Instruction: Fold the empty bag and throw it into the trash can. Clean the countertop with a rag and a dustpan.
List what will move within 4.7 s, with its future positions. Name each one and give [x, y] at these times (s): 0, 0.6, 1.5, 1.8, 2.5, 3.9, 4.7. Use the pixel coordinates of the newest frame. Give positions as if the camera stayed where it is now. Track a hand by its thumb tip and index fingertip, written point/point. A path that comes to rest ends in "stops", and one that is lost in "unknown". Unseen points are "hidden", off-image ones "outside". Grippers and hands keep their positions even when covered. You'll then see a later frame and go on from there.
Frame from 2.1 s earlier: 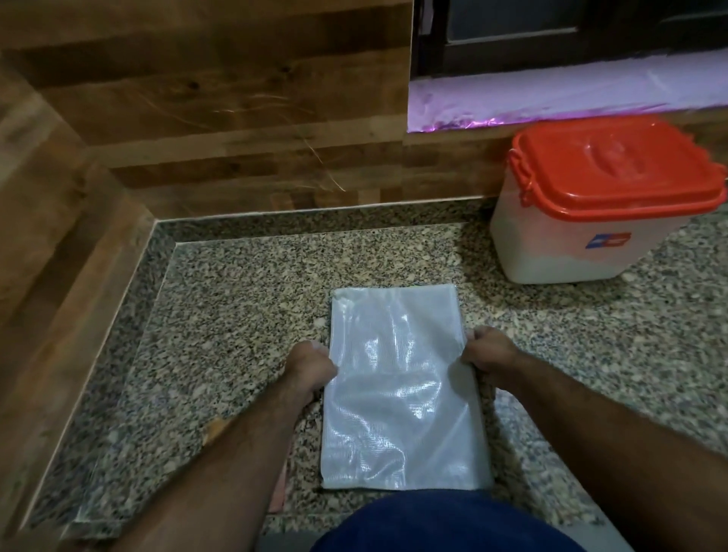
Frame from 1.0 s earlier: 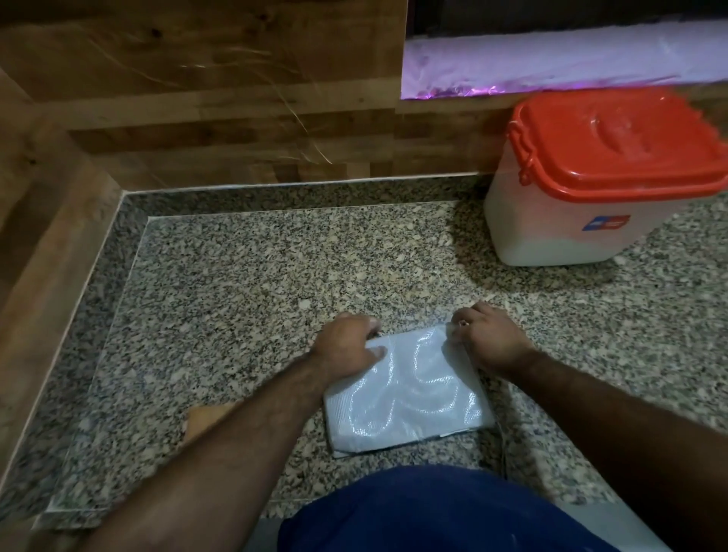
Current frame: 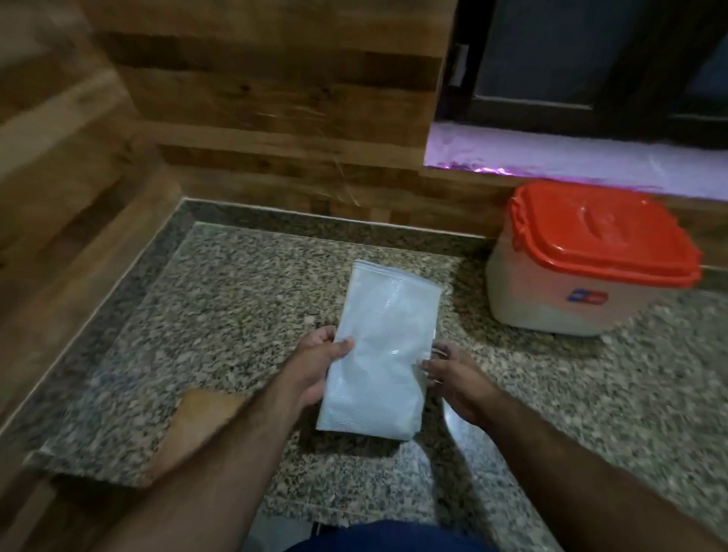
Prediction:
white plastic bag: [381, 351] [355, 385] outside outside outside outside outside
left hand: [354, 345]/[351, 340] [314, 417]/[309, 397] outside outside outside outside outside
right hand: [418, 367]/[417, 350] [400, 379]/[379, 359] outside outside outside outside outside

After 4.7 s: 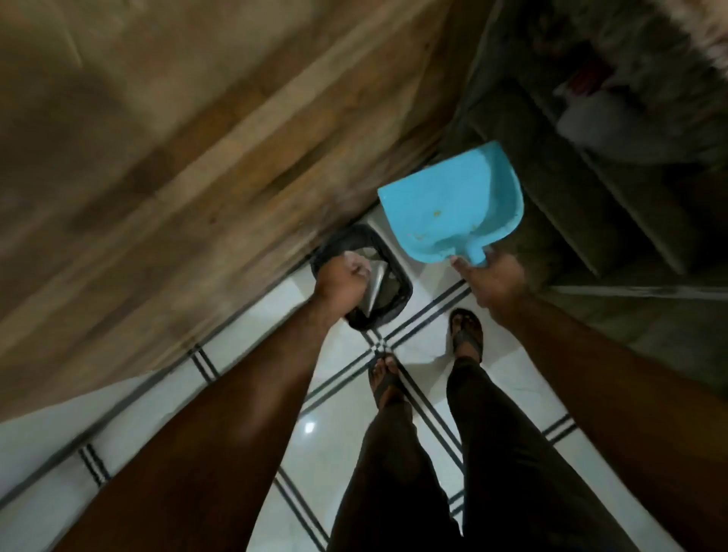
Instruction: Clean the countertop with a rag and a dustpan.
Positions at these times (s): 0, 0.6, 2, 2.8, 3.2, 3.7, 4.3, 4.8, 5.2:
blue plastic dustpan: [453, 206] outside outside outside outside outside outside outside outside
left hand: [362, 273]/[370, 272] [678, 95]/[671, 96] outside outside outside outside outside outside outside
right hand: [455, 254]/[465, 266] outside outside outside outside outside outside outside outside

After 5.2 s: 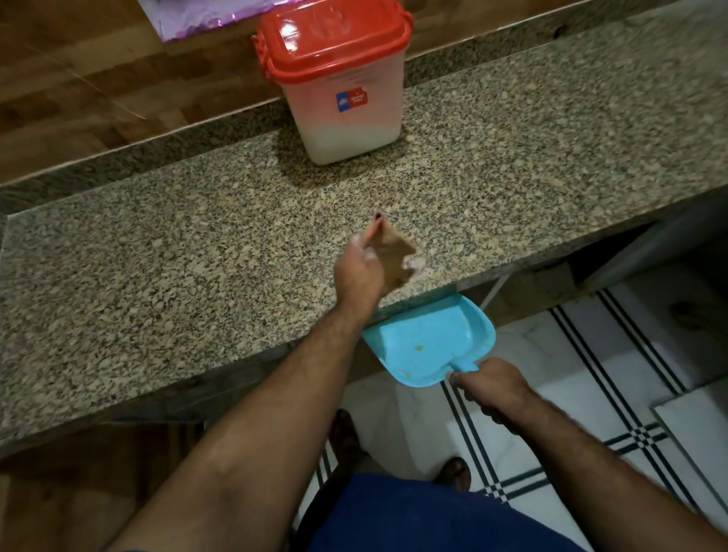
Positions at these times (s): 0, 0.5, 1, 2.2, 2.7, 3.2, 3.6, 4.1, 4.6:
orange rag: [391, 253] [413, 254] [444, 252] [182, 515] outside outside outside outside outside
blue plastic dustpan: [431, 340] [444, 340] [462, 339] [318, 456] outside outside outside outside [253, 534]
left hand: [367, 249]/[370, 226] [386, 246]/[391, 227] [420, 249]/[424, 238] [174, 535]/[192, 514] outside outside outside outside outside
right hand: [451, 372]/[465, 386] [466, 373]/[480, 383] [484, 372]/[502, 380] [346, 498]/[363, 478] outside outside outside outside/[299, 549] outside

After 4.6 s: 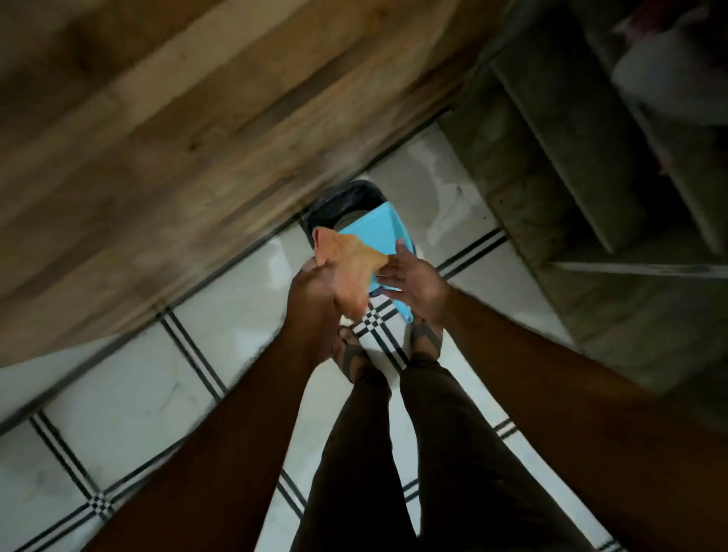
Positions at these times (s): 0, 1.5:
orange rag: [348, 266] outside
left hand: [340, 273]/[350, 267] outside
right hand: [398, 241]/[376, 265] outside

